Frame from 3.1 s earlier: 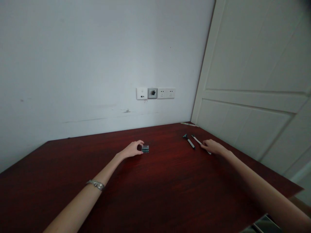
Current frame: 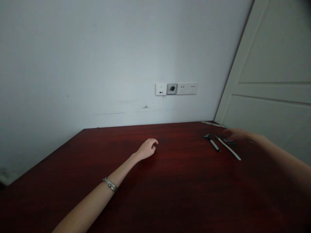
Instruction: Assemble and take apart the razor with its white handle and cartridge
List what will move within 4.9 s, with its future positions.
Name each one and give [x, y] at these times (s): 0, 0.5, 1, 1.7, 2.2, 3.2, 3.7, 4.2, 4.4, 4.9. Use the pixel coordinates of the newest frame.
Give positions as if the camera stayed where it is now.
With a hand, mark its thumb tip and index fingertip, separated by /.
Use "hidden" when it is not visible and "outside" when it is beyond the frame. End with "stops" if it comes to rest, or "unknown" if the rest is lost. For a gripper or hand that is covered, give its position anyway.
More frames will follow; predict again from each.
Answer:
razor with white and black handle: [214, 145] [214, 145] [214, 145] [214, 145] [213, 142] [183, 133] [170, 137] [149, 144] [138, 148] [141, 154]
green and black razor cartridge: [207, 136] [207, 136] [207, 136] [207, 136] [207, 136] [175, 122] [160, 126] [146, 131] [137, 136] [141, 142]
left hand: [153, 147]/[159, 144] [138, 145]/[137, 140] [138, 146]/[137, 144] [137, 145]/[138, 145] [137, 145]/[138, 144] [153, 134]/[153, 138] [169, 132]/[168, 138] [152, 137]/[150, 142] [139, 144]/[136, 148] [141, 150]/[138, 152]

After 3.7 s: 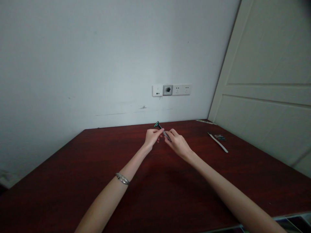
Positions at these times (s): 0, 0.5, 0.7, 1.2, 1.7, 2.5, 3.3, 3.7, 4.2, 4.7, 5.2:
razor with white and black handle: [165, 133] [147, 141] [137, 145] [140, 150] stops
white toothbrush: [218, 142] [218, 142] [217, 142] [215, 140] [206, 139] [152, 149] [153, 151] stops
clear razor cartridge case: [220, 138] [220, 138] [220, 138] [220, 138] [220, 138] [220, 138] [220, 138] [220, 137] [220, 136] [216, 135] [181, 129]
green and black razor cartridge: [156, 124] [144, 129] [136, 134] [140, 140] [141, 140] stops
left hand: [164, 129]/[163, 135] [150, 134]/[148, 139] [138, 141]/[136, 145] [140, 147]/[138, 149] [142, 147]/[138, 149] [144, 146]/[139, 147] [144, 145]/[139, 147] [140, 134]/[137, 142] [145, 130]/[144, 137] [147, 130]/[145, 137] [161, 140]/[159, 131]
right hand: [166, 138]/[165, 133] [179, 133]/[179, 133] [205, 135]/[207, 136] [215, 141]/[218, 142] [205, 141]/[206, 143] [153, 149]/[154, 149] [154, 148]/[156, 146] [205, 133]/[207, 129] [218, 137]/[224, 132] [214, 135]/[218, 130] [180, 131]/[181, 122]

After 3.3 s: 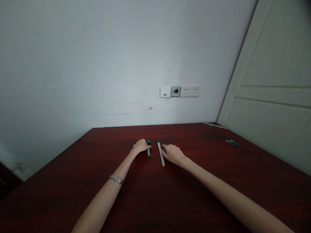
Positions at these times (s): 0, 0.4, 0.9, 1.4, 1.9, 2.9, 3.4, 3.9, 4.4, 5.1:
clear razor cartridge case: [232, 142] [232, 142] [233, 141] [228, 140] [190, 132] [173, 138] [177, 138] [174, 142] [167, 145] [167, 145]
left hand: [151, 147]/[146, 148] [147, 135]/[145, 143] [152, 131]/[151, 138] [155, 131]/[153, 138] [169, 142]/[168, 133] [176, 143]/[171, 130] [176, 144]/[173, 130] [160, 132]/[158, 126] [140, 127]/[140, 125] [132, 129]/[133, 127]
right hand: [162, 150]/[164, 149] [217, 138]/[218, 133] [230, 142]/[237, 137] [226, 139]/[230, 135] [189, 133]/[191, 125] [176, 137]/[175, 129] [182, 144]/[176, 130] [178, 146]/[174, 134] [171, 149]/[167, 139] [171, 149]/[166, 138]

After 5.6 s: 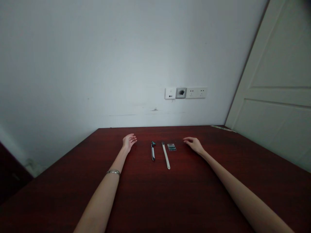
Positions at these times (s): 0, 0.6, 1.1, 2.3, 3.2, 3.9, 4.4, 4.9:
razor with white and black handle: [153, 152] [153, 152] [153, 152] [160, 142] [166, 142] stops
green and black razor cartridge: [154, 143] [154, 143] [154, 144] [162, 129] [167, 129] [169, 127] [166, 128] [165, 128]
left hand: [133, 137]/[133, 135] [141, 139]/[142, 139] [155, 149]/[149, 151] [163, 139]/[159, 143] [169, 141]/[165, 146] [167, 150]/[164, 152] stops
right hand: [186, 141]/[183, 140] [186, 143]/[183, 142] [186, 143]/[183, 142] [174, 136]/[171, 134] [168, 138]/[167, 138] [168, 137]/[170, 135] [166, 138]/[168, 136] [167, 137]/[165, 136]

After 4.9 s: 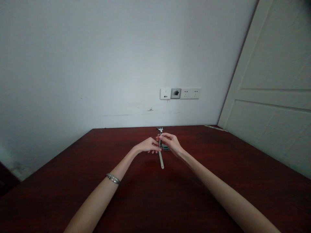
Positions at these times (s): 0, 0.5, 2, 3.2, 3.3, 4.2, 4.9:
razor with white and black handle: [160, 140] [164, 142] [161, 150] [166, 145] [166, 145] [163, 137] [161, 135]
green and black razor cartridge: [159, 128] [160, 130] hidden [147, 144] [147, 144] [148, 148] [148, 148]
left hand: [162, 150]/[159, 153] [151, 127]/[156, 132] [157, 132]/[167, 135] [146, 134]/[154, 137] [146, 133]/[154, 137] [155, 147]/[155, 147] [164, 141]/[160, 146]
right hand: [160, 137]/[159, 136] [161, 135]/[160, 137] [156, 139]/[159, 146] [164, 133]/[163, 140] [164, 134]/[163, 141] [165, 133]/[163, 132] [171, 130]/[166, 130]

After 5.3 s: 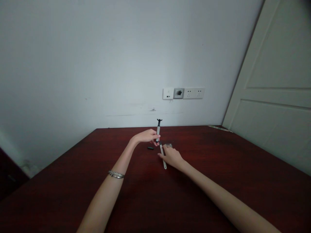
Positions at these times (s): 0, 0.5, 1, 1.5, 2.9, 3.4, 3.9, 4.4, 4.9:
white toothbrush: [163, 156] [166, 151] [177, 128] [177, 127] [176, 131] [178, 130] [176, 130] [174, 129] [170, 131]
left hand: [162, 137]/[159, 142] [156, 136]/[156, 139] [158, 138]/[157, 135] [159, 140]/[158, 136] [160, 142]/[160, 140] [160, 141]/[159, 138] stops
right hand: [159, 154]/[162, 150] [165, 150]/[162, 147] [175, 130]/[172, 130] [177, 128]/[177, 132] [177, 131]/[176, 132] [178, 130]/[176, 130] [175, 130]/[173, 130] [173, 130]/[172, 130] [171, 131]/[169, 131]

